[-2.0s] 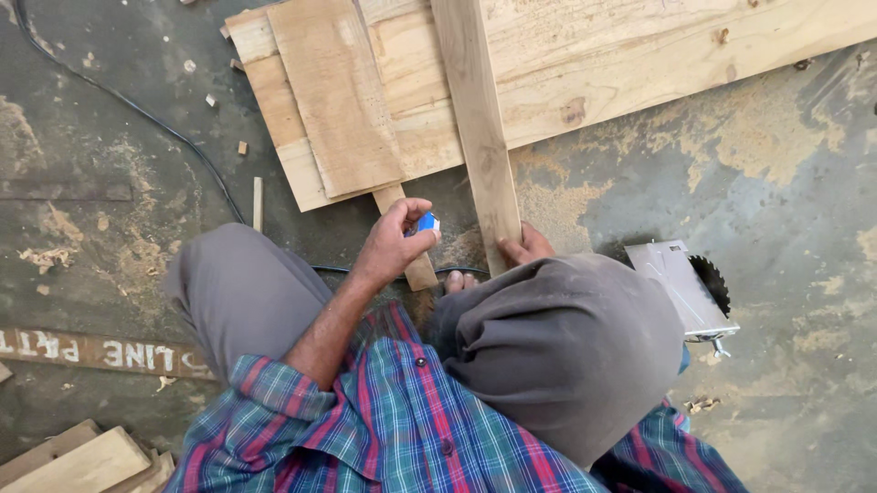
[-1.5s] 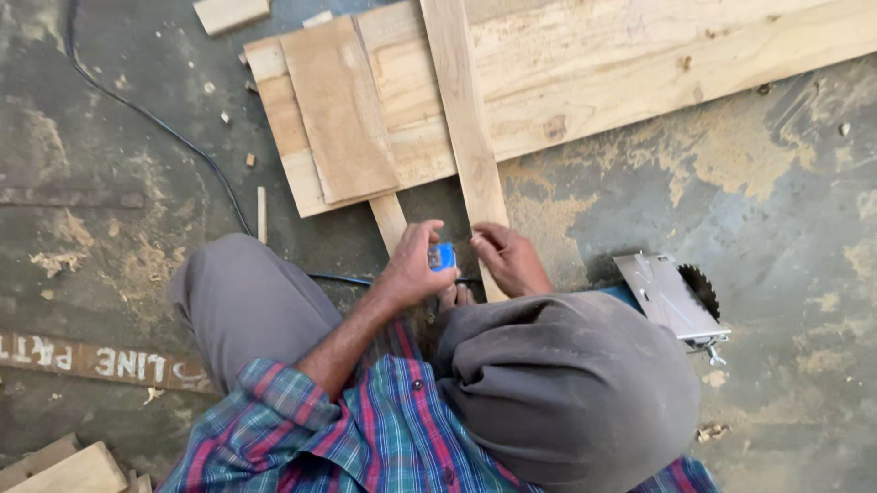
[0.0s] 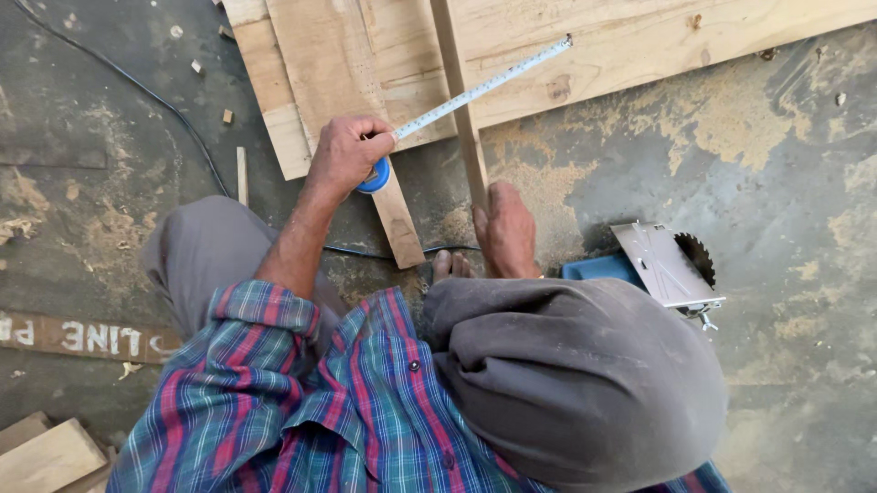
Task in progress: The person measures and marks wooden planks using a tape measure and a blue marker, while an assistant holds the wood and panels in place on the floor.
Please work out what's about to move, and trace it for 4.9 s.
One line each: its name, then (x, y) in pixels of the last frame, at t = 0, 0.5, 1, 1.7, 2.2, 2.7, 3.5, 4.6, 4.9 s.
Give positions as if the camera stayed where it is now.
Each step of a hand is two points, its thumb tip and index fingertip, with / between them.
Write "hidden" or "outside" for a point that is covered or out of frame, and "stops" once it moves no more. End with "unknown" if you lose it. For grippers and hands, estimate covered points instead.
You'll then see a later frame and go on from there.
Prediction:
blue and white tape measure: (374, 174) (393, 182) (412, 175) stops
long pale wooden plank: (456, 82) (443, 99) (453, 106) stops
left hand: (389, 143)/(391, 142) (414, 152)/(424, 141) (430, 140)/(450, 129) stops
right hand: (473, 211)/(488, 201) (469, 237)/(473, 215) (469, 157)/(471, 143) (480, 132)/(481, 133) stops

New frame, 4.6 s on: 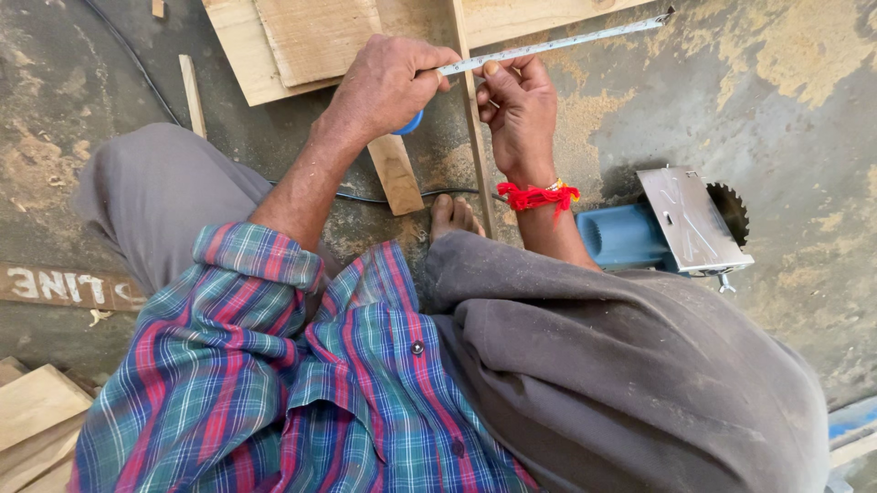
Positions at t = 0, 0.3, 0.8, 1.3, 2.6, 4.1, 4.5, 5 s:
blue and white tape measure: (408, 122) (409, 123) (408, 123) (407, 120) (407, 109) outside outside outside
long pale wooden plank: (460, 27) (460, 28) (458, 28) (458, 25) outside hidden hidden hidden
left hand: (433, 72)/(462, 62) (433, 73)/(462, 60) (433, 73)/(462, 62) (432, 67)/(458, 56) (434, 57)/(457, 40) outside outside outside
right hand: (494, 63)/(499, 64) (493, 64)/(498, 65) (492, 67)/(497, 65) (491, 63)/(496, 62) (453, 78)/(470, 51) unknown

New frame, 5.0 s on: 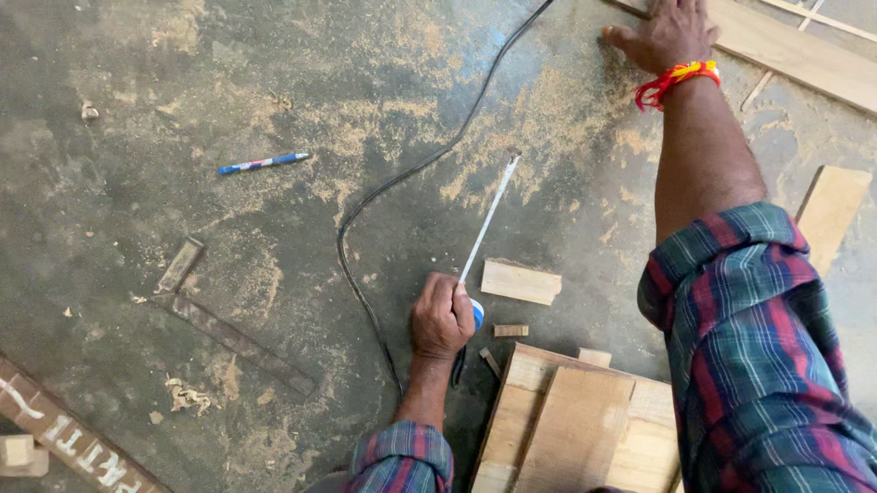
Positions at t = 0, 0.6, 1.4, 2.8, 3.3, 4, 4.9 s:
blue and white tape measure: (474, 314) (474, 314) (484, 314) (477, 290) (380, 364) outside outside
long darker-grained wooden plank: (809, 58) (790, 71) outside (831, 256) (721, 210) (673, 313) outside
left hand: (457, 284)/(459, 283) (458, 285)/(459, 281) (468, 289)/(470, 282) (461, 262)/(463, 262) (371, 323)/(382, 320) outside outside
right hand: (604, 35)/outside (612, 39)/(656, 2) outside (723, 234)/(710, 234) (664, 219)/(670, 215) (659, 332)/(678, 338) outside

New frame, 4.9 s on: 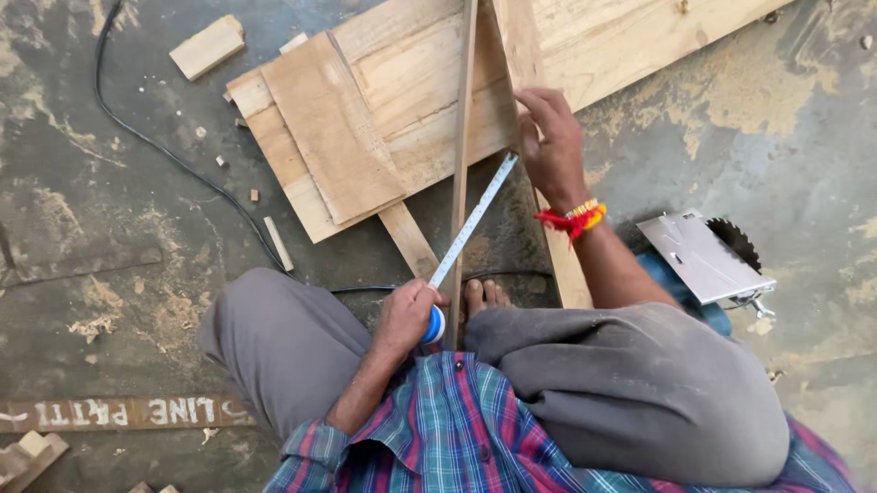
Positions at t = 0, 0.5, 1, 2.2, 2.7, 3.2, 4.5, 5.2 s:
blue and white tape measure: (432, 325) (407, 207) (418, 132) (429, 100) stops
long darker-grained wooden plank: (465, 103) (465, 103) (465, 103) (468, 71) stops
left hand: (428, 286)/(438, 296) (421, 175)/(421, 172) (436, 99)/(449, 95) (457, 70)/(455, 67) (462, 70)/(462, 69) (464, 72)/(460, 70) (458, 70)/(464, 66) (456, 72)/(462, 69)
right hand: (520, 118)/(509, 101) (490, 177)/(483, 166) (490, 106)/(489, 105) (494, 70)/(497, 72) (494, 72)/(497, 75) stops

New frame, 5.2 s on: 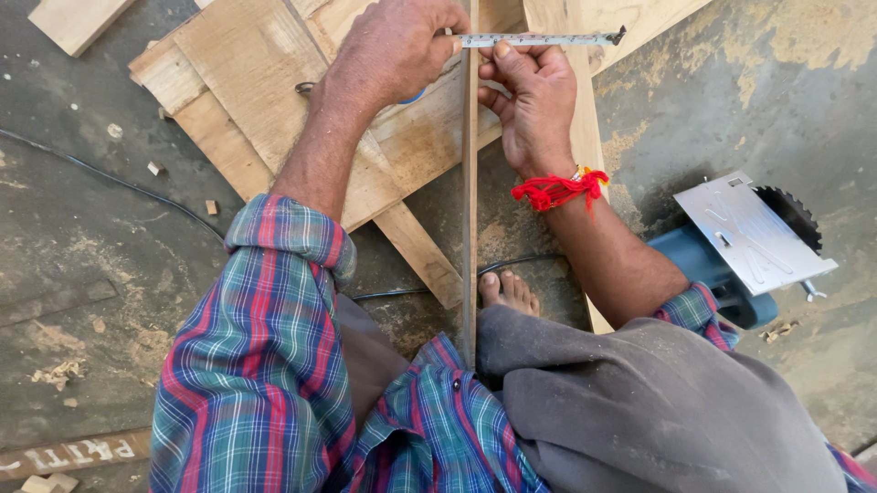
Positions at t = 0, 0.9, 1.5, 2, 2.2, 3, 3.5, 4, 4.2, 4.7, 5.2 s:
blue and white tape measure: (411, 97) (410, 97) (410, 98) (409, 97) (409, 98) (410, 95) (411, 95) (381, 197) (353, 243) (382, 247) (401, 254)
long pale wooden plank: (555, 19) (555, 19) (555, 19) (555, 19) (555, 19) (555, 19) (555, 19) (555, 19) (555, 19) (555, 19) outside
long darker-grained wooden plank: (471, 52) (471, 52) (471, 52) (469, 51) (471, 52) (468, 50) (466, 49) (528, 80) stops
left hand: (453, 43)/(459, 33) (452, 44)/(462, 31) (448, 45)/(461, 33) (448, 45)/(459, 34) (451, 46)/(461, 34) (453, 44)/(461, 31) (454, 40)/(463, 24) (380, 139)/(391, 137) (333, 186)/(353, 183) (365, 206)/(383, 193) (398, 207)/(411, 210)
right hand: (506, 46)/(509, 48) (505, 47)/(506, 47) (505, 47)/(506, 48) (504, 48)/(506, 49) (505, 48)/(507, 49) (505, 44)/(508, 43) (505, 41)/(508, 41) (466, 152)/(493, 103) (458, 189)/(491, 122) (561, 211)/(579, 161) (633, 195)/(686, 167)

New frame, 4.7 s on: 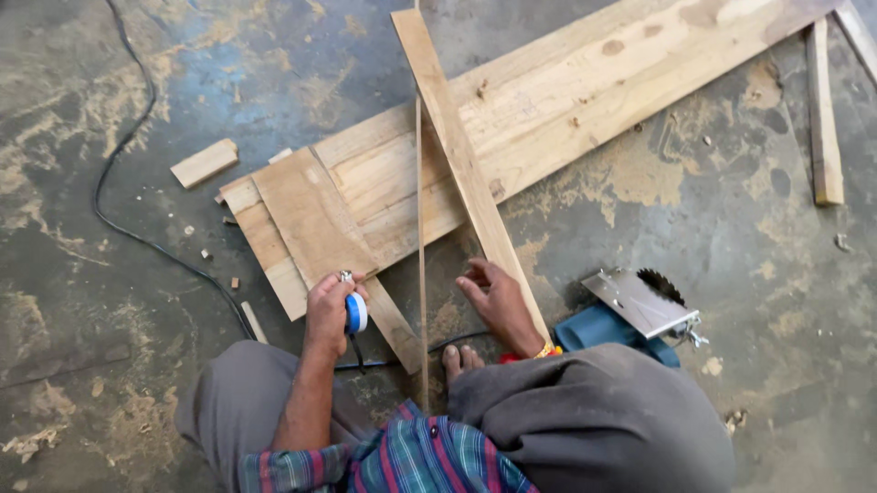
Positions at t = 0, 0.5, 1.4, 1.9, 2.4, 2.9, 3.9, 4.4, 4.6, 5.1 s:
blue and white tape measure: (354, 312) (365, 314) (366, 311) (374, 323) (452, 353) (462, 303) (374, 388) (388, 352) stops
long pale wooden plank: (466, 171) (474, 180) (464, 163) (469, 164) (458, 175) (439, 162) (467, 205) (466, 144) (432, 147) (409, 154)
long darker-grained wooden plank: (419, 178) (419, 178) (419, 178) (419, 178) (419, 178) (419, 178) (385, 240) (399, 162) (401, 177) (431, 98)
left hand: (349, 280)/(360, 278) (367, 280)/(375, 287) (368, 277)/(373, 282) (382, 282)/(381, 280) (475, 314)/(465, 299) (477, 265)/(471, 260) (380, 339)/(374, 352) (406, 314)/(393, 313) (412, 309)/(400, 316) (396, 298)/(406, 313)
right hand: (459, 286)/(469, 265) (516, 302)/(540, 283) (513, 305)/(525, 275) (509, 270)/(513, 269) (468, 189)/(474, 205) (518, 252)/(524, 237) (474, 181)/(472, 185) (467, 91)/(462, 93) (440, 96)/(437, 102) (417, 121)/(417, 122)

